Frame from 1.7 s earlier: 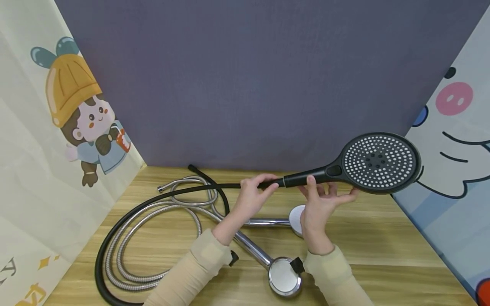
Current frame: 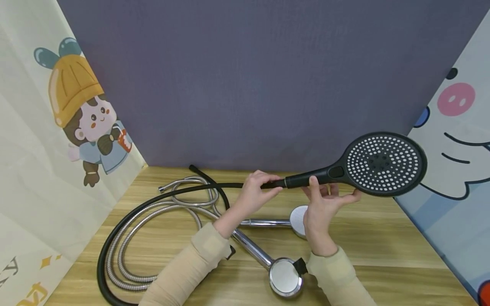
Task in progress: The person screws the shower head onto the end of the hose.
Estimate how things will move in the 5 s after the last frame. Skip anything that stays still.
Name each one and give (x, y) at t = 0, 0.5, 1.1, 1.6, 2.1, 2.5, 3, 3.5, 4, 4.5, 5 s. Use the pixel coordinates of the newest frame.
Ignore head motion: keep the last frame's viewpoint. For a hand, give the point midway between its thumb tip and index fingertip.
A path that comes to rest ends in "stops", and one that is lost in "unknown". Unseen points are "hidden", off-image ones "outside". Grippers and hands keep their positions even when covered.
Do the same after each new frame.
black shower head: (368, 166) (366, 166) (360, 165) (358, 167) (346, 162) (335, 163) (323, 161) (312, 168) (307, 176) (305, 178) (303, 181)
black shower hose: (101, 262) (101, 262) (102, 263) (102, 261) (99, 262) (93, 263) (87, 265) (80, 269) (77, 272) stops
left hand: (285, 186) (287, 183) (296, 181) (296, 180) (289, 174) (281, 173) (272, 171) (264, 175) (261, 181) (262, 182) (260, 186)
right hand: (342, 180) (340, 179) (335, 177) (333, 178) (327, 176) (331, 185) (352, 189) (351, 185) (343, 187) (337, 186) (336, 188)

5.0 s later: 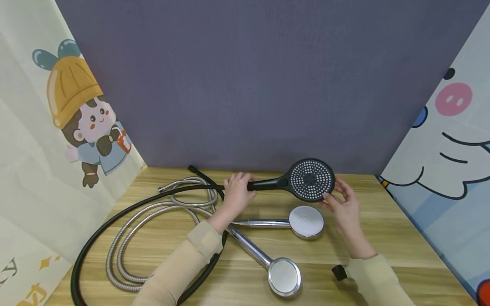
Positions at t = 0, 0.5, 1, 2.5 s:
left hand: (258, 187) (251, 189) (240, 195) (225, 214)
right hand: (334, 188) (331, 187) (329, 187) (324, 193)

